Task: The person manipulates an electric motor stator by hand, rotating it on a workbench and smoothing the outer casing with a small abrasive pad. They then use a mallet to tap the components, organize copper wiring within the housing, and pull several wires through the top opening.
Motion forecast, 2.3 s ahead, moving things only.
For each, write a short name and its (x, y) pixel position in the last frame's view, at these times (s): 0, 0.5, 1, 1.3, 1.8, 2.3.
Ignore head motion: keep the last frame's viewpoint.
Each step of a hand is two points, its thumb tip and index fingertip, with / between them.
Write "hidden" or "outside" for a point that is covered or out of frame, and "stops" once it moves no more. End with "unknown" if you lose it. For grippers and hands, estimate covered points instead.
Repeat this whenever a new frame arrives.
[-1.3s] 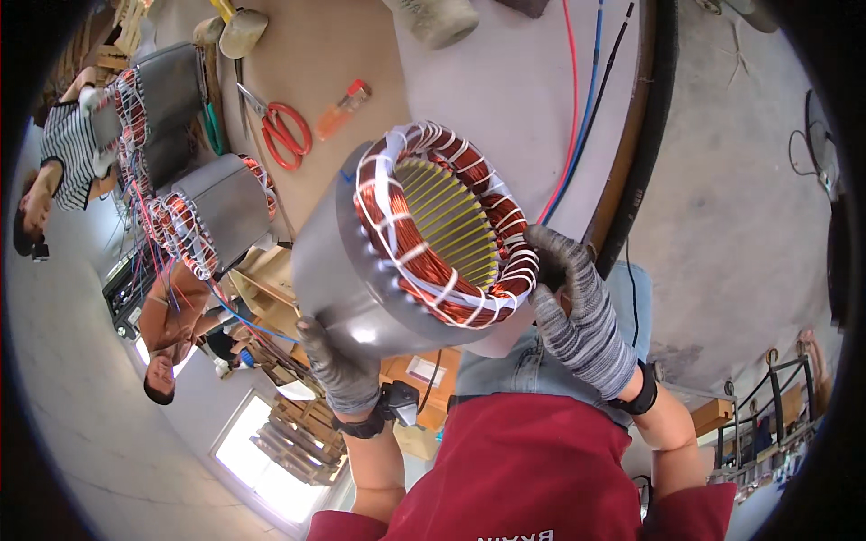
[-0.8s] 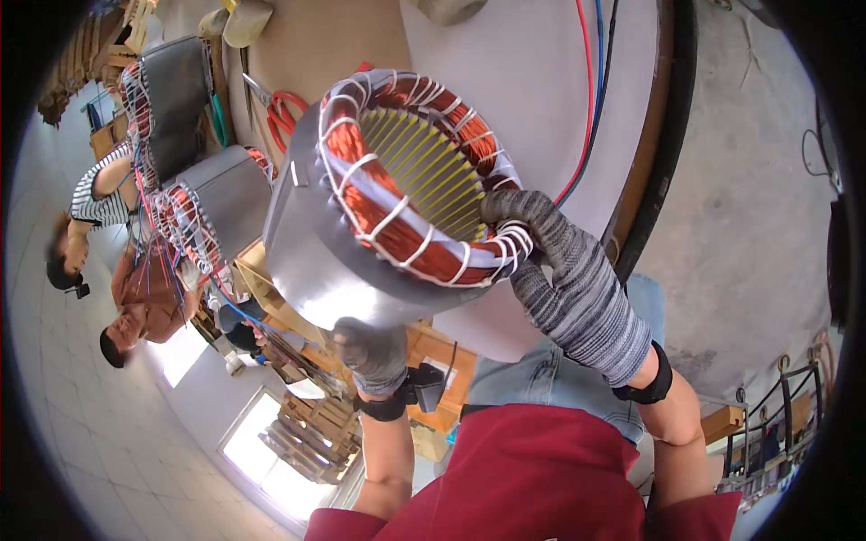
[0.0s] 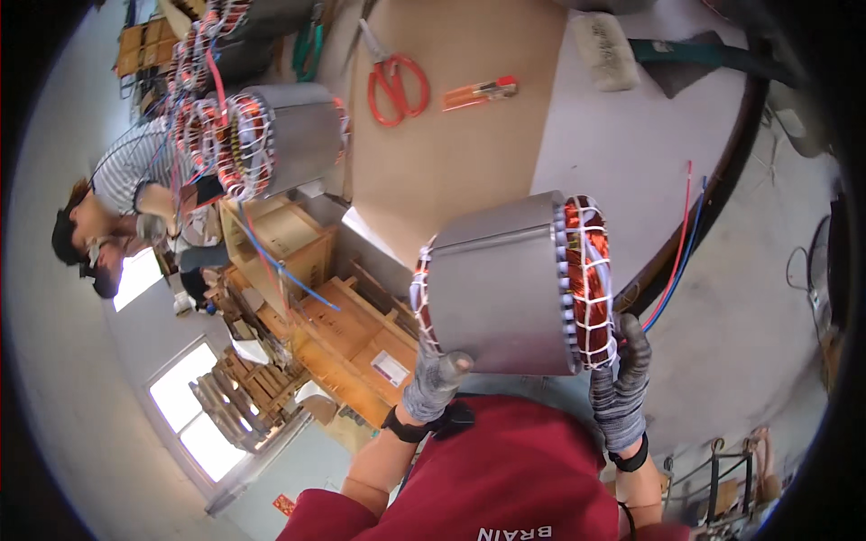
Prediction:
gray motor stator with copper windings: (509, 284) (492, 246) (484, 222) (493, 262) (444, 193) (510, 255)
left hand: (462, 363)/(433, 296) (356, 284)/(389, 248) (390, 319)/(399, 282) (388, 350)/(406, 292) (334, 248)/(340, 216) (419, 309)/(437, 251)
right hand: (598, 354)/(622, 324) (586, 329)/(598, 297) (566, 308)/(569, 268) (587, 341)/(589, 310) (599, 304)/(598, 274) (619, 301)/(636, 242)

